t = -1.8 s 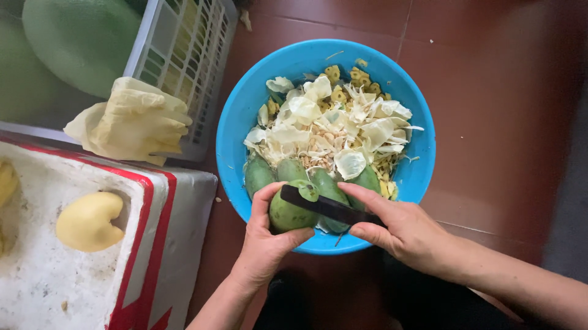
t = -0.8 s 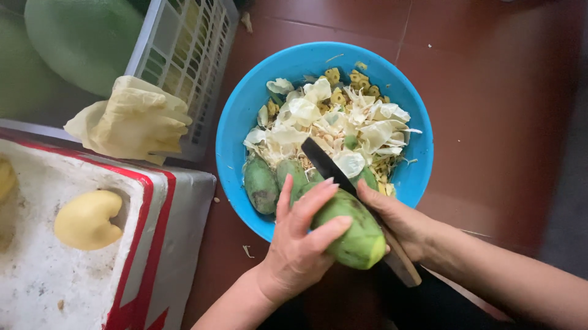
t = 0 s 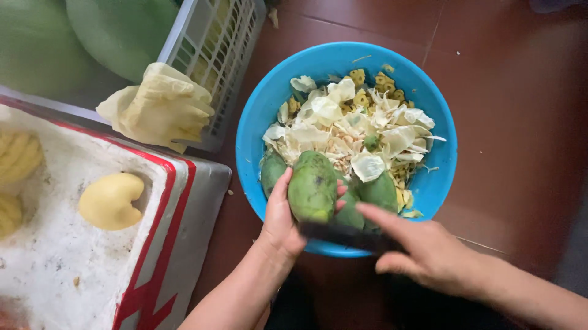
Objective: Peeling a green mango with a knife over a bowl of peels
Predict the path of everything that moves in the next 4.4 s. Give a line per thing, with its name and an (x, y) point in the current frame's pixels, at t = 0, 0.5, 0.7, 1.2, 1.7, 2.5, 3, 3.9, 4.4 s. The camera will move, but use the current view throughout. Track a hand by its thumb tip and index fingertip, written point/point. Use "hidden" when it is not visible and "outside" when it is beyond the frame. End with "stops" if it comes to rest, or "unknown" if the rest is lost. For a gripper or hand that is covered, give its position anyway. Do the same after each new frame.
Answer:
green mango: (312, 188) (311, 192) (313, 193) (316, 194) (323, 203) (322, 204) (326, 212) (347, 231) (312, 198)
knife with black blade and wooden handle: (372, 241) (369, 236) (371, 234) (366, 226) (358, 219) (360, 211) (372, 204) (394, 179) (375, 226)
left hand: (289, 168)/(325, 167) (287, 170)/(318, 172) (290, 172)/(319, 172) (294, 174)/(316, 175) (296, 179)/(313, 175) (297, 186)/(313, 175) (307, 188)/(322, 178) (333, 206)/(353, 203) (291, 176)/(320, 175)
right hand: (379, 261)/(365, 204) (375, 260)/(365, 202) (375, 255)/(366, 198) (369, 245)/(361, 187) (364, 240)/(358, 186) (364, 228)/(360, 181) (375, 218)/(369, 178) (391, 173)/(378, 168) (387, 238)/(384, 229)

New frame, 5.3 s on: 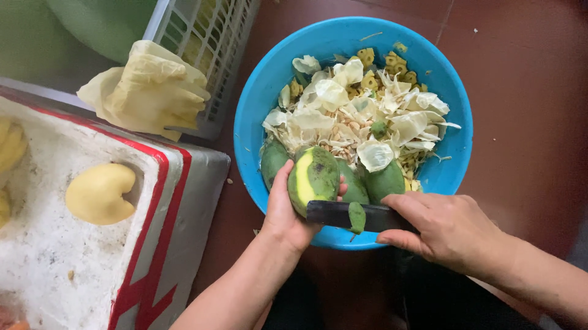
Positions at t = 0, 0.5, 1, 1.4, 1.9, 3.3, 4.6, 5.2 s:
knife with black blade and wooden handle: (379, 218) (367, 210) (380, 207) (378, 209) (367, 198) (381, 179) (383, 221) (370, 205)
left hand: (290, 161)/(323, 161) (293, 161)/(319, 158) (288, 156)/(312, 151) (283, 155)/(308, 149) (285, 155)/(301, 155) (299, 159)/(313, 142) (286, 161)/(318, 155) (291, 164)/(320, 155)
right hand: (384, 238)/(391, 204) (371, 228)/(381, 201) (389, 225)/(390, 207) (383, 227)/(391, 204) (370, 213)/(380, 200) (380, 190)/(402, 189) (386, 243)/(391, 212) (372, 224)/(391, 204)

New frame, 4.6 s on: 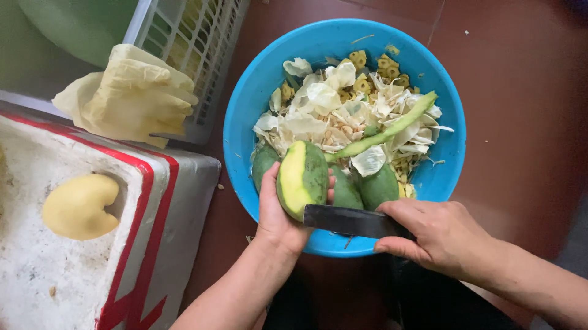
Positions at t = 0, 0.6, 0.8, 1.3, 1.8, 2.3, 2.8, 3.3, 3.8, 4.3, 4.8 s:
green mango: (303, 181) (311, 185) (317, 188) (309, 187) (328, 199) (317, 201) (318, 204) (320, 210) (322, 210) (336, 224) (308, 183)
knife with black blade and wooden handle: (376, 225) (363, 209) (361, 200) (372, 200) (368, 188) (385, 190) (394, 192) (397, 191) (396, 191) (428, 166) (376, 238)
left hand: (277, 164)/(311, 157) (283, 167)/(312, 158) (286, 170)/(313, 164) (285, 162)/(310, 163) (304, 176)/(331, 167) (299, 180)/(323, 164) (296, 182)/(322, 166) (299, 188)/(325, 168) (302, 189)/(328, 168) (317, 200)/(346, 184) (283, 165)/(314, 159)
right hand: (379, 247)/(384, 215) (365, 228)/(384, 207) (361, 221)/(380, 205) (368, 216)/(388, 209) (369, 203)/(390, 199) (390, 205)/(394, 197) (405, 210)/(402, 202) (406, 209)/(408, 197) (402, 210)/(405, 197) (431, 159)/(410, 188) (380, 258)/(383, 228)

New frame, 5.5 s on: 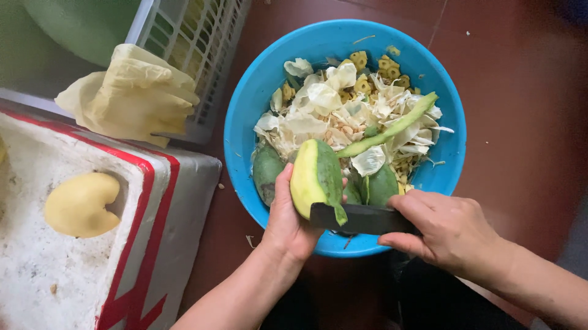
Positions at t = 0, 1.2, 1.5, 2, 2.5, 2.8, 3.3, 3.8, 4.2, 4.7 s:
green mango: (316, 181) (315, 187) (326, 194) (326, 205) (326, 213) (352, 237) (324, 200) (317, 194) (314, 188) (314, 188)
knife with black blade and wooden handle: (381, 221) (372, 200) (371, 190) (371, 190) (376, 192) (381, 175) (417, 207) (401, 214) (384, 239) (382, 231)
left hand: (290, 164)/(317, 158) (286, 172)/(312, 166) (301, 178)/(321, 162) (306, 183)/(328, 165) (307, 192)/(330, 171) (330, 213)/(360, 193) (306, 184)/(327, 164) (300, 176)/(317, 164) (290, 170)/(317, 169) (290, 172)/(319, 172)
right hand: (384, 239)/(394, 206) (375, 219)/(392, 207) (374, 208)/(391, 201) (377, 205)/(389, 203) (385, 207)/(393, 210) (389, 187)/(394, 205) (431, 188)/(401, 234) (409, 227)/(398, 227) (392, 260)/(397, 232) (387, 251)/(399, 221)

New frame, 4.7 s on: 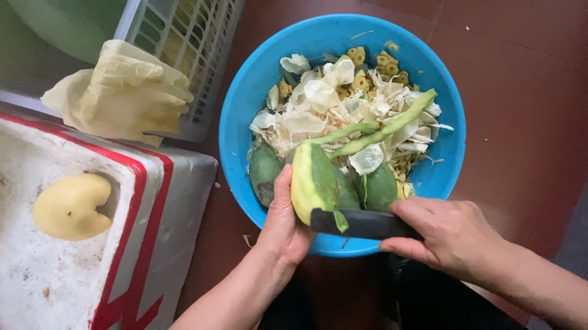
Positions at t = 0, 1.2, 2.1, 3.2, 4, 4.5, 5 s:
green mango: (313, 183) (321, 185) (337, 198) (321, 188) (313, 189) (325, 202) (325, 202)
knife with black blade and wooden handle: (382, 225) (385, 207) (374, 185) (420, 197) (377, 221) (410, 206) (382, 211)
left hand: (289, 167)/(319, 167) (299, 167)/(315, 153) (315, 183)/(322, 155) (304, 182)/(302, 150) (292, 173)/(319, 167) (305, 181)/(336, 176) (305, 185)/(326, 172)
right hand: (387, 246)/(399, 216) (389, 227)/(404, 210) (375, 204)/(390, 201) (420, 176)/(402, 220) (376, 238)/(400, 223) (411, 198)/(404, 218) (386, 230)/(404, 220)

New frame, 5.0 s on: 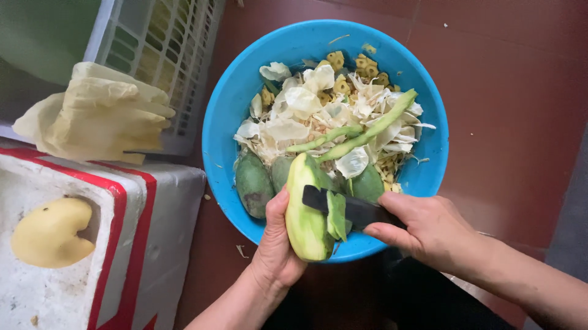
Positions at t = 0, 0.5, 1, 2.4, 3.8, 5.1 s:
green mango: (311, 208) (312, 209) (312, 211) (324, 229) (328, 238) (308, 223)
knife with black blade and wooden handle: (369, 214) (375, 206) (373, 212) (395, 206) (381, 203) (444, 195)
left hand: (289, 192)/(311, 178) (297, 201)/(310, 172) (295, 206)/(307, 172) (307, 222)/(326, 188) (312, 233)/(332, 192) (297, 223)/(313, 186)
right hand: (374, 232)/(392, 222) (381, 222)/(393, 218) (378, 229)/(388, 221) (394, 204)/(392, 227) (372, 198)/(390, 225) (438, 181)/(425, 207)

